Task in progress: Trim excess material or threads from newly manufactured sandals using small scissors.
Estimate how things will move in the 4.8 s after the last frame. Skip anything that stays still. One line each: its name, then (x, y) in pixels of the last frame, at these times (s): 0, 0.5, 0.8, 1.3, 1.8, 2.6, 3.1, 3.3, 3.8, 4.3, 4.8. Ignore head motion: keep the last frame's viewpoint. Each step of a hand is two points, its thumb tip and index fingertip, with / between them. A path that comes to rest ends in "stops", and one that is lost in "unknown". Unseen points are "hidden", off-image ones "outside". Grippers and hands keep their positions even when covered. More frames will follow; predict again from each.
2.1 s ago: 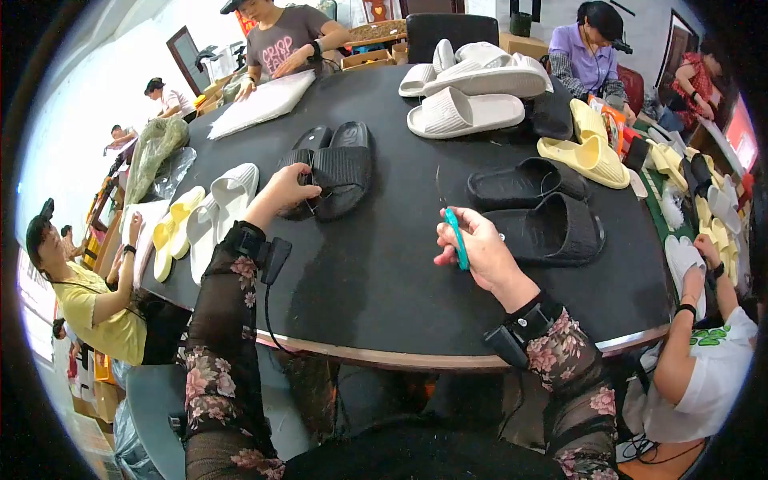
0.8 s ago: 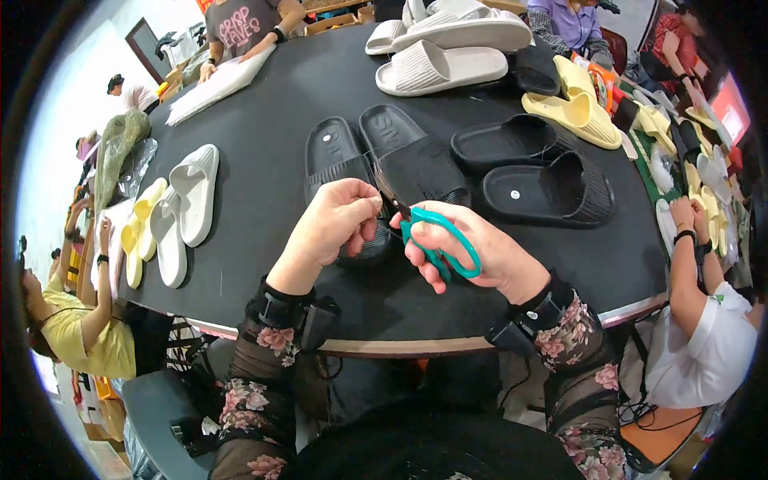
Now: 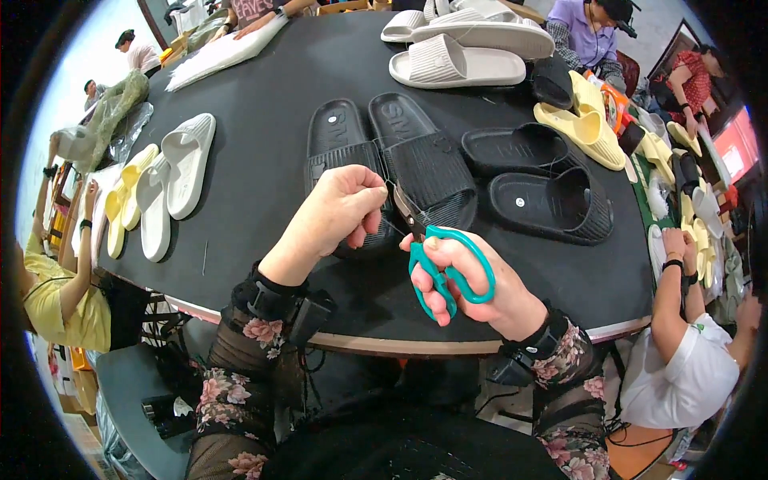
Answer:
teal-handled scissors: (430, 244) (428, 243) (426, 242) (428, 243) (453, 214) (464, 194) (470, 190) (469, 190) (472, 187) (485, 183) (487, 181)
thin thread scrap: hidden hidden hidden hidden hidden (377, 149) (390, 145) (388, 141) (403, 132) hidden hidden
left hand: (385, 190)/(383, 196) (383, 189)/(383, 196) (383, 190)/(381, 197) (383, 191)/(381, 197) (381, 256)/(382, 256) (357, 141)/(355, 132) (382, 152)/(371, 152) (381, 138)/(378, 142) (394, 123)/(390, 122) (423, 146)/(417, 134) (414, 223)/(430, 214)

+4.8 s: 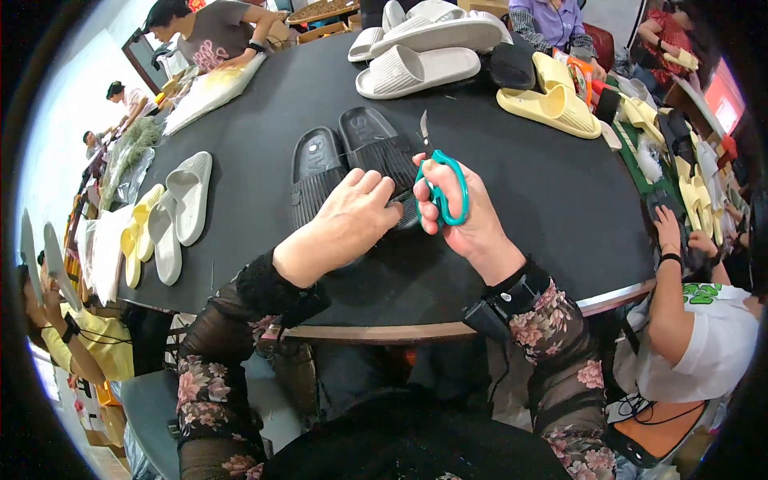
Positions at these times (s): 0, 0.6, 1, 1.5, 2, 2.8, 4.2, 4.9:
teal-handled scissors: (438, 168) (436, 171) (446, 173) (440, 174) (435, 183) (428, 175) (441, 168) (396, 209)
pair of black sandals: (353, 174) (353, 174) (353, 174) (353, 174) (353, 174) (357, 185) (299, 153) (285, 148)
thin thread scrap: hidden (357, 305) (233, 368) hidden hidden hidden hidden hidden
left hand: (384, 218)/(397, 209) (325, 362)/(321, 363) (227, 370)/(225, 374) (246, 369)/(248, 369) (221, 334)/(223, 335) (354, 176)/(357, 157) (314, 149)/(309, 133) (283, 160)/(266, 134)
right hand: (428, 161)/(418, 163) (429, 163)/(420, 165) (440, 159)/(427, 159) (435, 159)/(422, 158) (430, 170)/(418, 170) (418, 171)/(411, 175) (433, 169)/(428, 155) (389, 230)/(398, 192)

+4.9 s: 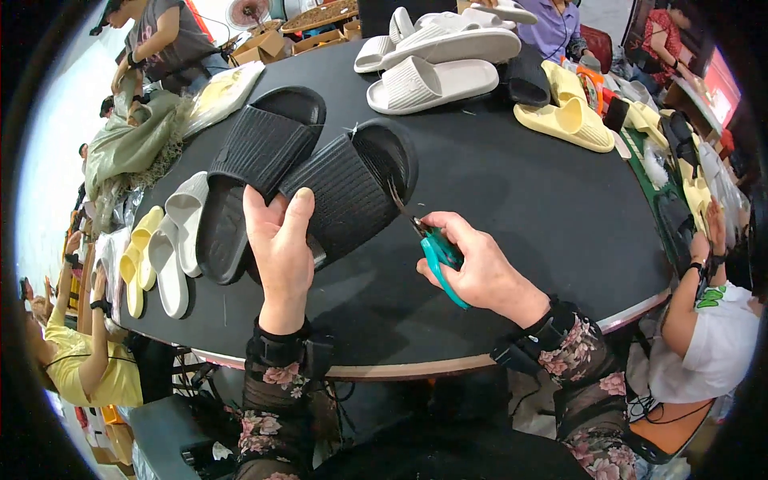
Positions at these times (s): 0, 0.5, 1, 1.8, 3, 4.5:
teal-handled scissors: (428, 242) (433, 243) (435, 238) (435, 236) (443, 225) (468, 215)
pair of black sandals: (306, 180) (319, 171) (338, 176) (337, 174) (355, 181) (370, 180)
left hand: (302, 193)/(279, 161) (327, 203)/(300, 159) (344, 208)/(316, 158) (343, 210)/(316, 158) (339, 206)/(349, 181) (363, 217)/(370, 202)
right hand: (422, 266)/(428, 223) (424, 260)/(434, 220) (429, 255)/(438, 215) (431, 250)/(438, 216) (441, 241)/(448, 201) (454, 228)/(469, 186)

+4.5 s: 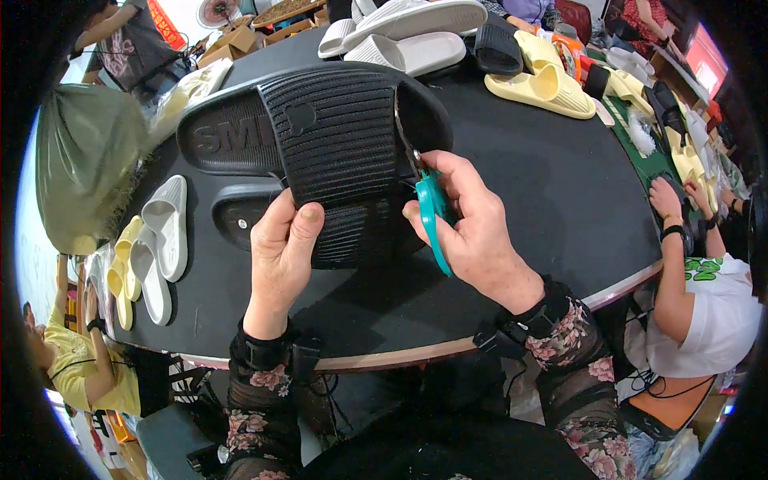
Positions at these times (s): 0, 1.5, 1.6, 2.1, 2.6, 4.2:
teal-handled scissors: (425, 192) (454, 170) (450, 170) (431, 183) (492, 164) (458, 182)
pair of black sandals: (318, 166) (301, 221) (307, 226) (372, 189) (513, 117) (504, 126)
pair of white sandals: (160, 247) (160, 247) (160, 247) (160, 247) (160, 247) (257, 173)
left hand: (313, 205)/(323, 189) (343, 200)/(331, 170) (348, 204)/(332, 170) (385, 185)/(374, 156) (464, 144)/(465, 91) (237, 177)/(230, 187)
right hand: (411, 207)/(425, 161) (435, 189)/(443, 146) (431, 190)/(440, 148) (413, 212)/(424, 160) (466, 178)/(484, 124) (435, 204)/(441, 157)

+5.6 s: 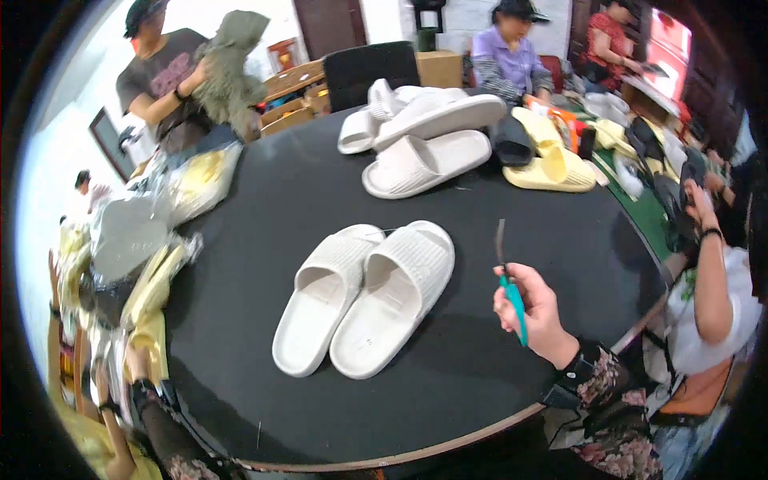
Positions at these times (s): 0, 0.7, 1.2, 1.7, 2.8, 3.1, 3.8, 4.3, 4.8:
teal-handled scissors: (509, 286) (490, 306) (480, 312) (495, 294) (495, 293) (495, 293) (495, 295) (476, 317) (471, 328)
pair of yellow sandals: (146, 350) (167, 375) (249, 351) (397, 294) (415, 290) (415, 290) (397, 288) (519, 320) (484, 315)
left hand: (140, 346)/(132, 335) (150, 375)/(147, 364) (220, 334)/(218, 320) (324, 262)/(328, 248) (353, 275)/(329, 249) (361, 273)/(326, 243) (343, 256)/(332, 238) (376, 280)/(350, 244) (378, 301)/(345, 261)
right hand: (499, 304)/(501, 270) (480, 325)/(481, 285) (474, 332)/(472, 293) (483, 312)/(485, 279) (483, 312)/(486, 277) (484, 314)/(486, 278) (484, 316)/(485, 281) (470, 338)/(468, 298) (470, 351)/(464, 315)

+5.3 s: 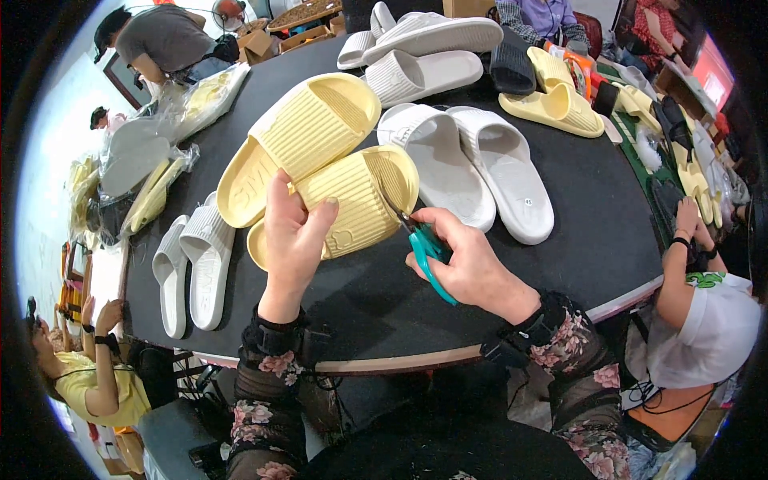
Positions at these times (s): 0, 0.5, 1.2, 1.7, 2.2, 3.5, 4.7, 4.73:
teal-handled scissors: (418, 239) (418, 237) (425, 226) (431, 222) (439, 216) (439, 215) (465, 202) (466, 201)
pair of yellow sandals: (318, 174) (320, 174) (326, 176) (342, 183) (353, 185) (349, 215) (363, 227) (364, 227)
left hand: (328, 199)/(306, 161) (339, 207)/(316, 162) (341, 219)/(328, 169) (349, 231)/(347, 181) (352, 235)/(353, 185) (343, 229)/(345, 194) (375, 226)/(375, 203) (377, 224)/(376, 200)
right hand: (412, 259)/(417, 220) (413, 255)/(419, 218) (421, 241)/(426, 208) (425, 238)/(430, 203) (432, 227)/(437, 197) (428, 233)/(433, 199) (450, 223)/(453, 188) (452, 223)/(455, 187)

